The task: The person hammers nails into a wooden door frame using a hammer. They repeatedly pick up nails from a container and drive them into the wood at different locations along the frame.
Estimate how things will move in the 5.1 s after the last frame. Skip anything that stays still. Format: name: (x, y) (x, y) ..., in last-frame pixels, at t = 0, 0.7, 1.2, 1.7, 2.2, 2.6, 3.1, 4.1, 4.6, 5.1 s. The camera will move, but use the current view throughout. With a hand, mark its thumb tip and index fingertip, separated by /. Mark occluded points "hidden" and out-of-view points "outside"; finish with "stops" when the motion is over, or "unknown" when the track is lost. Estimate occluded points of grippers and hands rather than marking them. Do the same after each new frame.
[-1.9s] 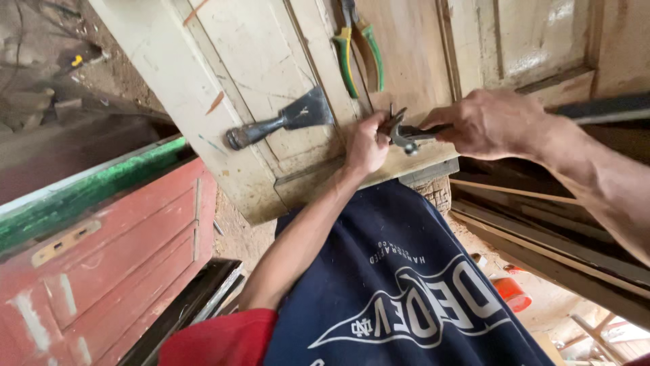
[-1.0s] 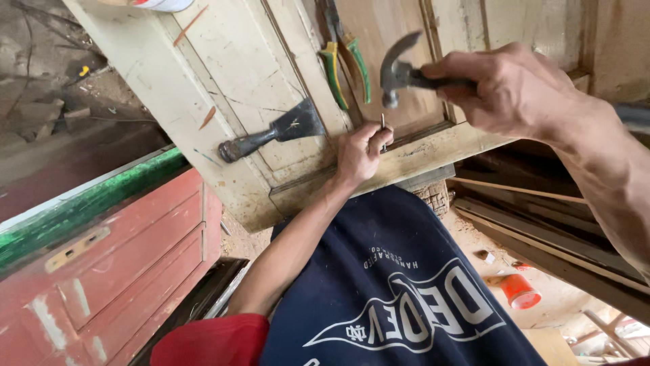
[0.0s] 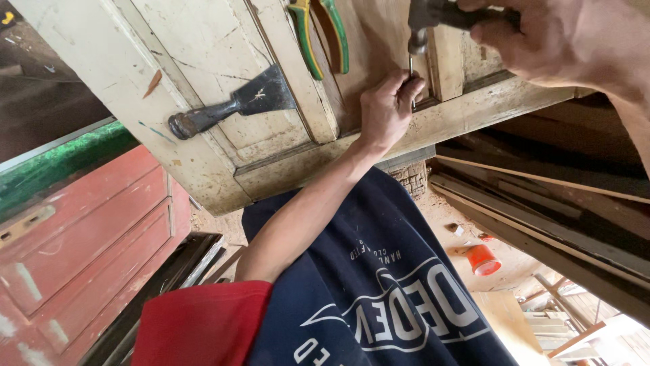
claw hammer: (482, 17) (472, 13) (481, 8) outside (484, 25) outside outside outside (509, 47) (499, 81)
long steel nail: (412, 81) (410, 85) (410, 85) (410, 89) (413, 80) (414, 86) (409, 88) (396, 83) (426, 114) (390, 81)
left hand: (417, 82)/(418, 81) (418, 84)/(419, 86) (416, 85)/(419, 87) (419, 87)/(419, 85) (416, 90)/(418, 91) (420, 92)/(421, 86) (413, 85)/(416, 89) (403, 77)/(404, 80) (419, 117)/(414, 105) (399, 88)/(386, 57)
right hand: (470, 31)/(466, 19) (468, 26)/(467, 24) (476, 12)/(462, 10) (492, 7)/(485, 1) (495, 33)/(481, 10) (529, 10)/outside (500, 3)/outside outside (510, 57)/(517, 29) (492, 81)/(505, 52)

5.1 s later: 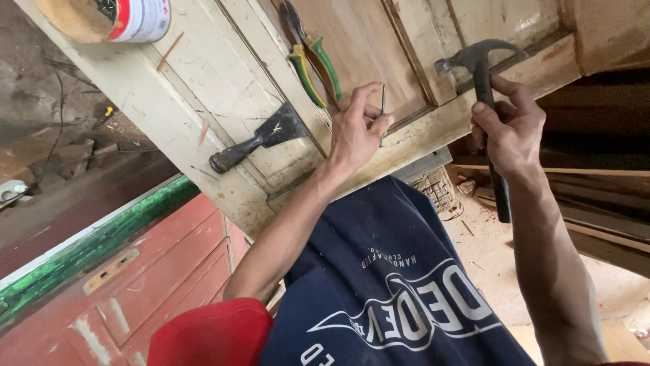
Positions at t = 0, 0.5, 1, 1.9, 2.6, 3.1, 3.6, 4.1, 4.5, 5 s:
claw hammer: (486, 107) (490, 62) (447, 51) (455, 40) (466, 10) (493, 61) (499, 81) (493, 81) (480, 89) (487, 95)
long steel nail: (383, 110) (401, 91) (406, 95) (413, 92) (411, 96) (406, 73) (409, 104) (405, 99) stops
left hand: (391, 116)/(380, 89) (408, 91)/(404, 93) (409, 88)/(409, 91) (419, 91)/(417, 94) (420, 96)/(416, 98) (404, 90)/(414, 77) (409, 105)/(410, 93) (396, 107)/(396, 100) stops
right hand: (477, 107)/(491, 81) (485, 73)/(498, 43) (452, 61)/(438, 40) (454, 47)/(439, 35) (468, 18)/outside (489, 68)/(497, 43) (491, 91)/(507, 64) (486, 91)/(500, 64) (470, 98)/(477, 74) (463, 95)/(458, 75)

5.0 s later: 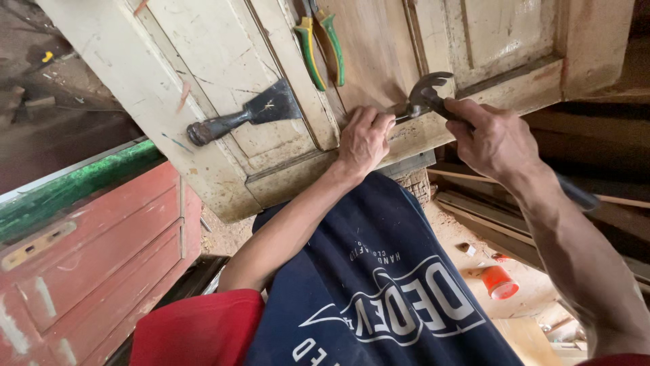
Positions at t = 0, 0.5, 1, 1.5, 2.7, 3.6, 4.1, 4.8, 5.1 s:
claw hammer: (477, 127) (444, 52) (471, 58) (513, 98) (403, 163) (446, 162) (423, 172) (415, 168) (412, 168)
long steel nail: (397, 120) (380, 125) (314, 135) (346, 110) (308, 58) (365, 126) (360, 121) (357, 118) (353, 121)
green and yellow pliers: (318, 35) (318, 35) (333, 67) (492, 92) stops
left hand: (388, 126)/(388, 119) (373, 130)/(372, 126) (309, 144)/(306, 134) (340, 120)/(338, 112) (342, 87)/(316, 74) (357, 129)/(365, 120) (351, 116)/(359, 113) (351, 116)/(356, 113) (348, 115)/(350, 113)
right hand: (454, 126)/(449, 106) (437, 62)/(448, 33) (315, 50)/(326, 28) (494, 54)/(499, 60) (395, 171)/(406, 152) (436, 169)/(444, 148) (418, 179)/(427, 153) (411, 176)/(419, 152) (408, 176)/(416, 153)

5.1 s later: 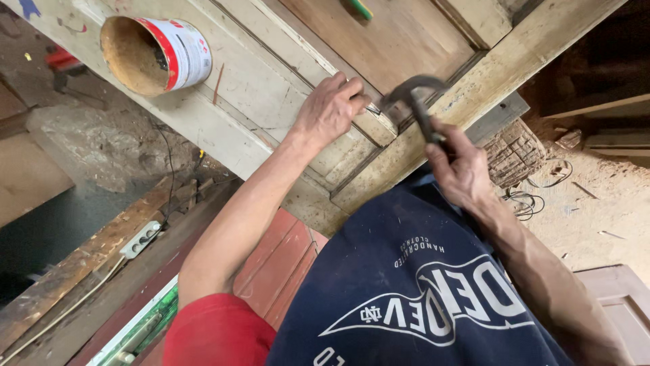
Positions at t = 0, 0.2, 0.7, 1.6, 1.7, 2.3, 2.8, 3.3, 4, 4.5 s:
claw hammer: (433, 135) (439, 126) (424, 128) (414, 128) (409, 132) (411, 131) (417, 124) (441, 117) (416, 129) (405, 133)
long steel nail: (370, 108) (371, 106) (348, 89) (352, 93) (351, 94) (356, 92) (355, 89) (350, 91) (353, 94) (330, 78)
left hand: (362, 103)/(366, 102) (361, 106)/(366, 103) (341, 91)/(345, 81) (339, 87)/(348, 85) (335, 87)/(350, 86) (337, 83)/(353, 84) (341, 85)/(349, 84) (341, 91)/(346, 86) (329, 94)/(349, 86) (329, 80)/(327, 69)
right hand: (432, 146)/(440, 120) (435, 142)/(441, 114) (422, 136)/(428, 109) (408, 141)/(416, 115) (404, 142)/(411, 119) (413, 141)/(422, 119) (412, 135)/(420, 112) (433, 126)/(448, 98) (413, 142)/(420, 117) (400, 144)/(403, 119)

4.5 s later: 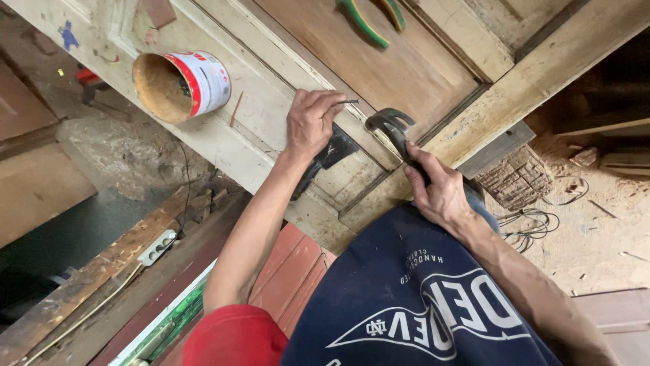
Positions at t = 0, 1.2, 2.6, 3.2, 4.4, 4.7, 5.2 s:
claw hammer: (411, 158) (392, 124) (389, 121) (402, 118) (383, 130) (410, 127) (409, 146)
long steel nail: (344, 103) (333, 97) (336, 97) (333, 99) (337, 104) (337, 101) (346, 128)
left hand: (343, 105)/(342, 95) (313, 93)/(327, 90) (321, 91)/(331, 92) (320, 93)/(328, 92) (319, 96)/(329, 98) (330, 106)/(333, 102) (334, 127)/(345, 124)
right hand: (407, 167)/(411, 145) (388, 135)/(396, 108) (386, 129)/(395, 104) (398, 127)/(404, 102) (383, 135)/(388, 109) (406, 130)/(413, 105) (405, 152)/(411, 125)

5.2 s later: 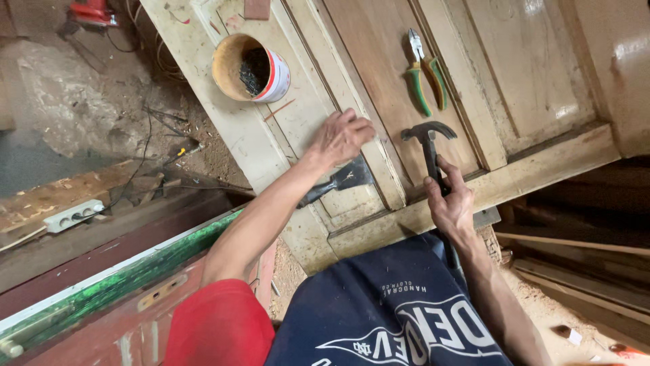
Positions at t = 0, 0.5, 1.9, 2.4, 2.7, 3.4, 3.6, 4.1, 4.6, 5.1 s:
claw hammer: (436, 175) (421, 177) (454, 159) (453, 151) (454, 151) (432, 182) (424, 180) (419, 180) (415, 187) (427, 184)
long steel nail: (374, 137) (383, 127) (352, 109) (353, 111) (354, 107) (360, 101) (359, 104) (360, 104) (359, 113) (355, 117)
left hand: (363, 132)/(374, 133) (373, 127)/(375, 122) (379, 136)/(350, 120) (381, 134)/(351, 120) (383, 134)/(351, 116) (381, 133)/(357, 115) (377, 134)/(356, 116) (376, 138)/(356, 116) (378, 146)/(351, 119) (381, 146)/(349, 122)
right hand: (429, 179)/(442, 157) (417, 181)/(425, 162) (391, 168)/(390, 158) (440, 154)/(444, 147) (447, 154)/(461, 139) (424, 186)/(435, 166) (418, 180)/(424, 163) (410, 178)/(415, 165) (409, 187)/(415, 170) (424, 186)/(426, 168)

